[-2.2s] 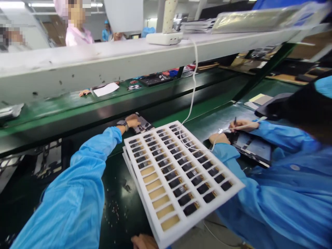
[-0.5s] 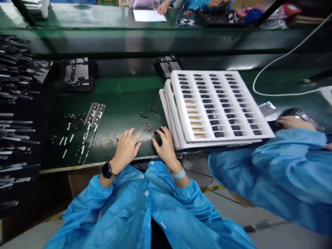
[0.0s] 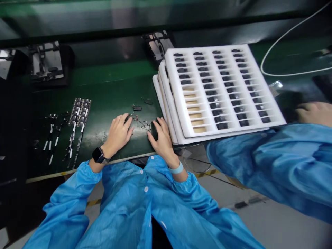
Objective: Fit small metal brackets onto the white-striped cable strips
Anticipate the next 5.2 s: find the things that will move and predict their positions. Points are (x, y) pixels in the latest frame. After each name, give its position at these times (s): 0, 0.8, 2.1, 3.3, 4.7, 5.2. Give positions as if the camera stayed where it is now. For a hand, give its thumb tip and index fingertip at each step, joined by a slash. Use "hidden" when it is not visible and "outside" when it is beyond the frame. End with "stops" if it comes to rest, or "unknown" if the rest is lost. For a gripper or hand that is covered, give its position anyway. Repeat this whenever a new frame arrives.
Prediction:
pile of tiny metal brackets: (143, 124) (143, 124) (137, 121) (136, 123) (146, 125) (146, 125)
left hand: (132, 128)/(132, 118) (133, 144)/(135, 132) (131, 132)/(130, 121) (127, 122)/(132, 113) (137, 132)/(144, 126) (137, 130)/(142, 126)
right hand: (149, 133)/(151, 121) (152, 142)/(146, 137) (144, 133)/(141, 123) (141, 127)/(138, 119) (150, 139)/(144, 128) (150, 138)/(146, 129)

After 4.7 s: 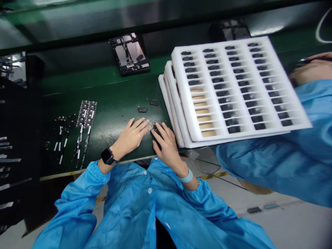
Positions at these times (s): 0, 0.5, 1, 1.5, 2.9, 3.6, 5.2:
left hand: (142, 133)/(149, 128) (142, 132)/(147, 127) (140, 131)/(151, 124) (132, 131)/(131, 117) (67, 147)/(63, 140) (65, 136)/(61, 132) (196, 44)/(198, 41)
right hand: (155, 141)/(149, 129) (156, 140)/(151, 130) (156, 138)/(151, 129) (152, 148)/(145, 140) (148, 131)/(146, 127) (141, 136)/(138, 135) outside

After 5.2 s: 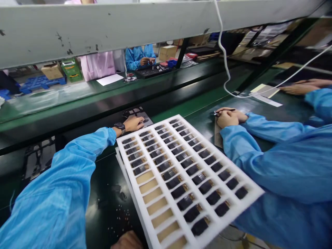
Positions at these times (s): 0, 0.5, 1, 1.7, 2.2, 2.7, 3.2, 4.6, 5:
panel of small circuit boards with white-striped cables: (34, 241) (34, 241) (35, 241) outside outside outside outside (65, 248) outside
left hand: (142, 125)/(144, 121) (49, 156)/(54, 152) outside outside outside outside outside/(66, 238) (59, 246)/(66, 233) (61, 248)/(68, 232)
right hand: (232, 103)/(218, 114) outside outside (76, 235)/(81, 240) (67, 243)/(78, 236) outside outside outside outside/(83, 248)

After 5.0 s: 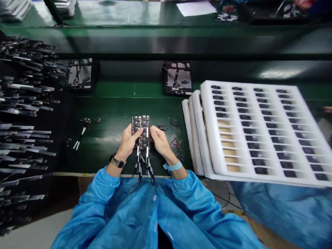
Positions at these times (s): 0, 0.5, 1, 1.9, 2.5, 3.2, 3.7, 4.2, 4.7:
panel of small circuit boards with white-striped cables: (141, 133) (143, 135) (145, 136) (137, 133) (137, 132) (127, 137) (132, 133) stops
left hand: (145, 128)/(142, 125) (147, 131)/(145, 129) (148, 129)/(147, 127) (135, 117)/(135, 121) (131, 119)/(133, 124) (120, 117)/(124, 122) (127, 122)/(126, 132) (128, 118)/(132, 124) (130, 119)/(132, 126)
right hand: (150, 128)/(152, 138) (154, 126)/(153, 136) (155, 124)/(156, 134) (172, 170)/(168, 165) (76, 212)/(66, 210) (132, 134)/(134, 131) (137, 120)/(137, 129) (137, 119)/(136, 126) (140, 113)/(140, 124)

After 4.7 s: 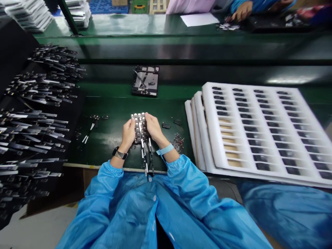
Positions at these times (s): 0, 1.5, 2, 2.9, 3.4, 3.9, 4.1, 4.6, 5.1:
panel of small circuit boards with white-striped cables: (140, 129) (127, 131) (123, 129) (123, 140) (117, 152) (122, 151) (122, 151) (120, 151) (118, 154)
single white-striped cable strip: hidden (136, 134) (140, 134) (147, 136) stops
left hand: (136, 116)/(138, 123) (124, 113)/(128, 118) (120, 111)/(122, 121) (134, 129)/(128, 134) (112, 151)/(112, 155) (120, 147)/(118, 150) (119, 147)/(117, 151) (115, 149)/(115, 152) (114, 150)/(114, 155)
right hand: (145, 110)/(145, 122) (132, 116)/(132, 122) (135, 117)/(138, 118) (130, 124)/(132, 125) (122, 146)/(125, 148) (123, 145)/(127, 149) (124, 145)/(127, 149) (123, 147)/(126, 148) (119, 148)/(124, 151)

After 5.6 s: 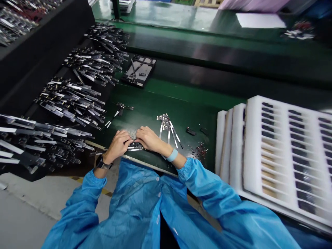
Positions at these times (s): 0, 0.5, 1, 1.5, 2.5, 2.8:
left hand: (133, 139)/(131, 144) (129, 139)/(129, 142) (127, 138)/(126, 143) (121, 134)/(122, 131) (104, 169)/(106, 176) (143, 150)/(133, 133)
right hand: (134, 140)/(138, 142) (135, 137)/(139, 140) (129, 138)/(133, 141) (132, 132)/(135, 134) (167, 149)/(169, 132) (152, 147)/(153, 133)

